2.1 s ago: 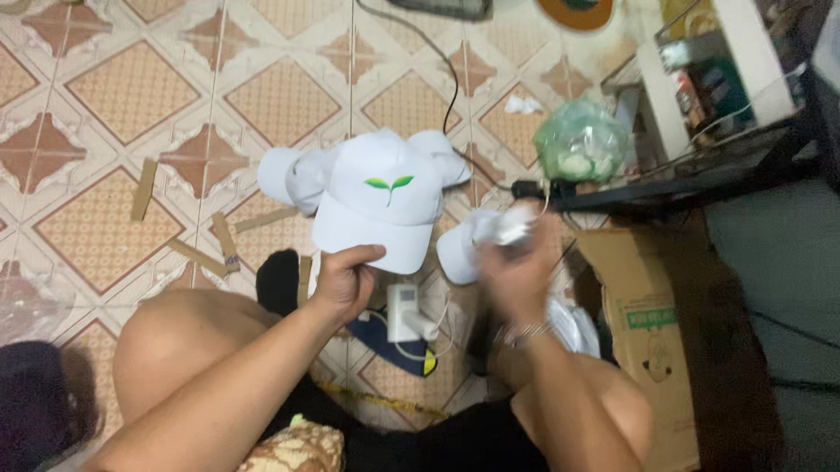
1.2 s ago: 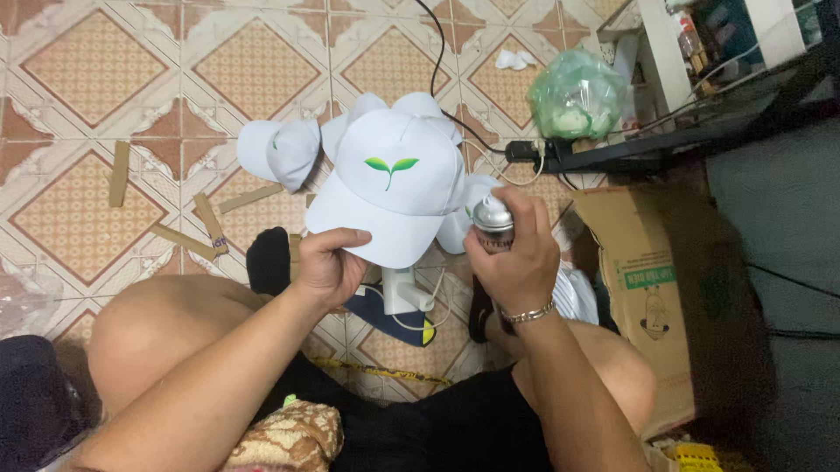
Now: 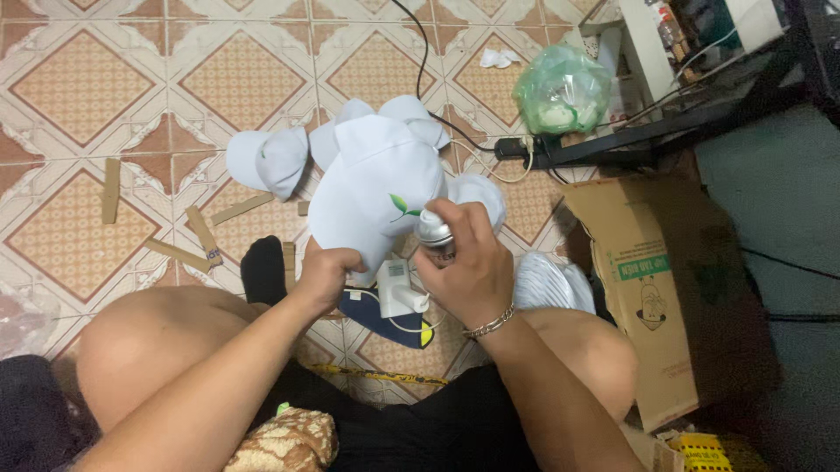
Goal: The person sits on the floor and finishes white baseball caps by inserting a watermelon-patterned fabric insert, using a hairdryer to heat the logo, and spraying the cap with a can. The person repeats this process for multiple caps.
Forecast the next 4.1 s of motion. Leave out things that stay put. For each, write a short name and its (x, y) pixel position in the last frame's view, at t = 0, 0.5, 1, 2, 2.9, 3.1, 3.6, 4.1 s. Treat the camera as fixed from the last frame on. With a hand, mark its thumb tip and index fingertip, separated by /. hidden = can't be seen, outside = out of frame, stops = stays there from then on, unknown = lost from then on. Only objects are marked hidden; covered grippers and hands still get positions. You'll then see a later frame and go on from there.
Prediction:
white cap with green sprout logo: (377, 194) (375, 191) (362, 195) (147, 145) (180, 149) stops
white cap with green sprout logo: (479, 197) (479, 197) (479, 197) (479, 197) (479, 197) (479, 197) (452, 136) (410, 69)
silver spray can: (437, 233) (438, 227) (444, 214) (428, 226) (453, 309) (443, 315) stops
left hand: (359, 262)/(360, 241) (365, 262)/(365, 243) (357, 250)/(359, 237) (155, 180)/(161, 181) (206, 239)/(205, 224) (153, 234)/(150, 214) (358, 239)/(365, 221) (375, 222)/(363, 189)
right hand: (426, 242)/(437, 200) (420, 240)/(432, 201) (424, 228)/(439, 189) (393, 236)/(411, 189) (464, 269)/(488, 256) (484, 231)/(493, 226) (456, 199)/(491, 188) (462, 181)/(478, 155)

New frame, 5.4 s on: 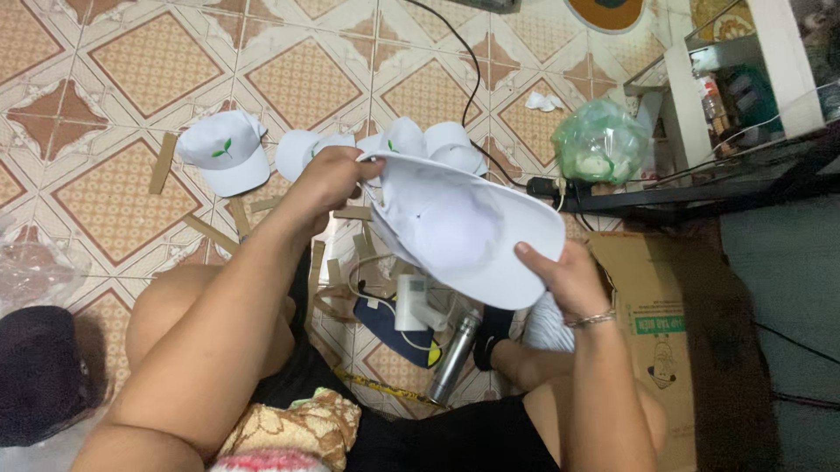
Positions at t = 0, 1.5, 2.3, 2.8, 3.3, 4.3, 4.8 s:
white cap with green sprout logo: (462, 229) hidden (416, 262) (370, 363) (377, 379) (380, 353) (361, 357)
watermelon plush ball: hidden hidden (419, 429) (451, 317) (439, 357) stops
brown patterned cloth: (291, 427) (291, 427) (291, 427) (291, 427) (291, 427) outside (424, 361)
green patterned cloth: hidden hidden hidden hidden hidden (516, 351) (480, 426)
left hand: (381, 162)/(372, 170) (764, 227)/(725, 185) (359, 372)/(357, 330) (358, 376)/(365, 337) (361, 381)/(378, 336) (350, 360)/(360, 335) (350, 367)/(358, 343)
right hand: (522, 246)/(521, 241) outside (464, 380)/(474, 329) (474, 344)/(505, 305) (402, 402)/(461, 362) outside/(580, 457) (422, 416)/(431, 390)

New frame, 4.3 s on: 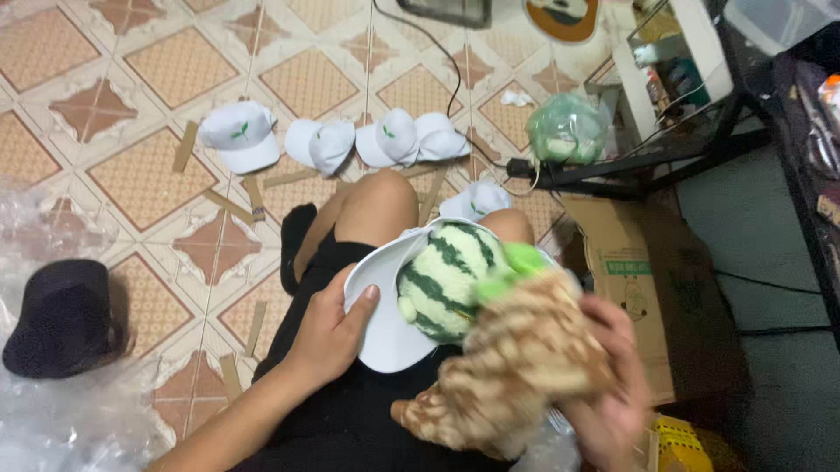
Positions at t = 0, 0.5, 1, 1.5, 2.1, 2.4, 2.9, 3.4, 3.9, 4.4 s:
white cap with green sprout logo: (394, 302) (376, 302) (387, 293) (378, 307) (387, 305) (375, 309) stops
watermelon plush ball: (449, 278) (448, 279) (446, 280) hidden hidden hidden hidden (463, 265) (458, 274) (454, 284)
brown patterned cloth: (512, 367) (430, 282) (497, 414) (438, 262) (472, 279) (444, 262) (462, 267) (405, 264) (407, 263) (405, 297)
green patterned cloth: (512, 269) (489, 330) (463, 401) (463, 401) (463, 401) (463, 401) (463, 401) (463, 401) (463, 401) (511, 418)
left hand: (374, 289)/(379, 276) (374, 293)/(377, 282) (377, 271)/(381, 265) (371, 281)/(374, 273) (372, 301)/(378, 280) (365, 293)/(370, 280) (367, 301)/(369, 284) (366, 296)/(370, 282) (359, 299)/(362, 283) (363, 295)/(369, 275)
right hand: (549, 385)/(573, 331) (440, 326)/(446, 296) (604, 401)/(587, 385) (410, 295)/(420, 282) (400, 305)/(406, 295) (407, 300)/(415, 272) (391, 304)/(390, 286) (409, 311)/(413, 291) (394, 316)/(391, 305) (533, 400)/(531, 397)

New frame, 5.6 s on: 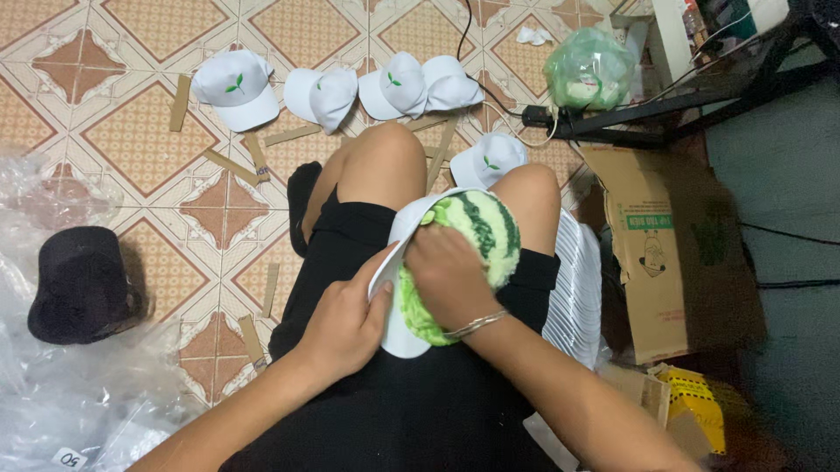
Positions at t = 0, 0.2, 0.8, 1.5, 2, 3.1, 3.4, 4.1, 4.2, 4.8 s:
white cap with green sprout logo: (402, 269) (394, 278) (404, 268) (405, 270) (461, 273) (425, 241) (411, 226) (446, 271) (444, 281) (450, 311)
watermelon plush ball: (483, 236) (487, 228) (480, 238) (480, 239) hidden hidden (464, 262) (440, 334) (438, 351) hidden
green patterned cloth: (420, 299) (435, 283) (428, 242) (432, 247) hidden (464, 250) (456, 228) hidden hidden hidden
left hand: (389, 285)/(395, 243) (398, 286)/(397, 242) (395, 322)/(383, 243) (400, 341)/(385, 358) (454, 367)/(438, 333) (419, 306)/(412, 266) (401, 278)/(403, 215) (403, 312)/(432, 277) (408, 318)/(423, 269) (415, 282)/(398, 225)
right hand: (417, 267)/(414, 248) (446, 312)/(438, 278) (409, 289)/(410, 287) (422, 293)/(420, 293) (438, 314)/(430, 287) (435, 313)/(432, 294) (407, 304)/(403, 273) (465, 308)/(497, 228) (468, 295)/(498, 232) (476, 287)/(502, 242)

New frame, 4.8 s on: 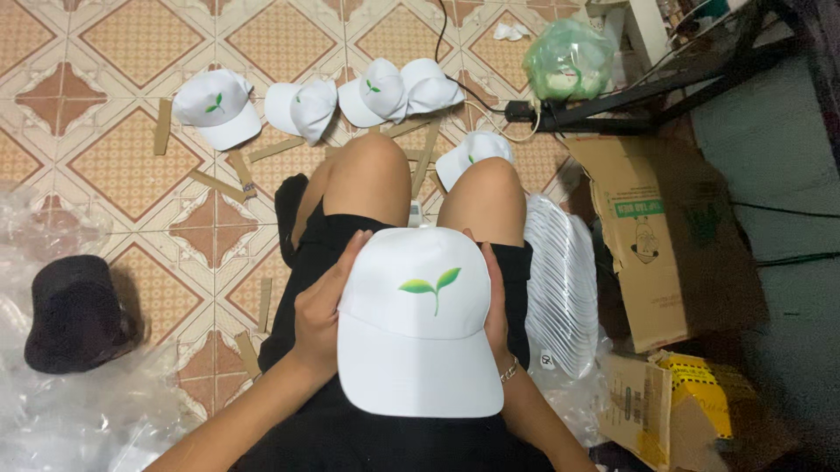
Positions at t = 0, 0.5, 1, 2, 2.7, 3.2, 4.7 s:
white cap with green sprout logo: (420, 315) (419, 322) (425, 270) (434, 243) (448, 288) (450, 238) (352, 15)
watermelon plush ball: hidden hidden (409, 335) (410, 309) hidden hidden hidden
left hand: (382, 288)/(360, 231) (392, 291)/(370, 222) (371, 275)/(374, 237) (395, 279)/(405, 234) (395, 285)/(373, 239) (375, 317)/(404, 251) (345, 122)/(346, 89)
right hand: (447, 288)/(472, 239) (506, 273)/(484, 239) (450, 278)/(468, 248) (446, 286)/(472, 222) (488, 291)/(512, 234) (464, 258)/(510, 242) (518, 178)/(520, 156)

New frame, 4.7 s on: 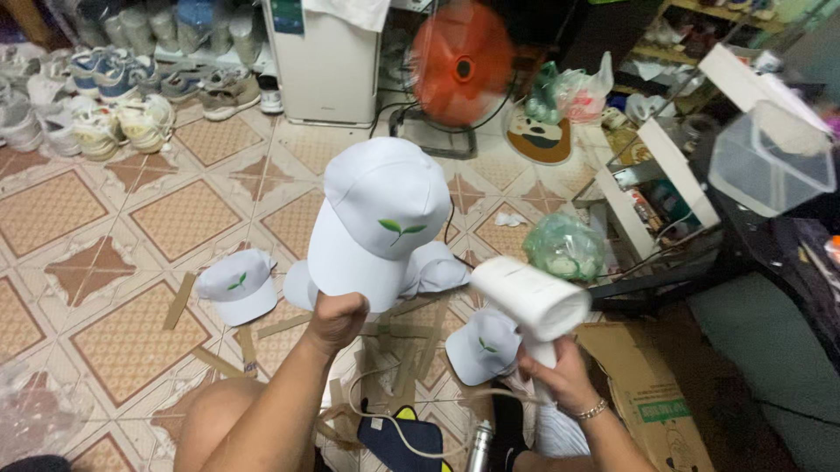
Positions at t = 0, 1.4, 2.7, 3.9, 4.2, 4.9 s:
white cap with green sprout logo: (378, 220) (400, 260) (397, 247) (404, 254) (400, 253) (419, 262)
white handheld dryer: (530, 304) (509, 295) (473, 314) (486, 306) (474, 310) (500, 293)
left hand: (362, 301)/(366, 275) (357, 311)/(382, 266) (364, 305)/(383, 256) (379, 309)/(398, 268) (380, 313)/(397, 282) (403, 341)/(407, 308)
right hand: (521, 357)/(522, 334) (483, 337)/(483, 322) (454, 352)/(452, 335) (452, 350)/(456, 335) (450, 354)/(456, 342) (474, 339)/(477, 331)

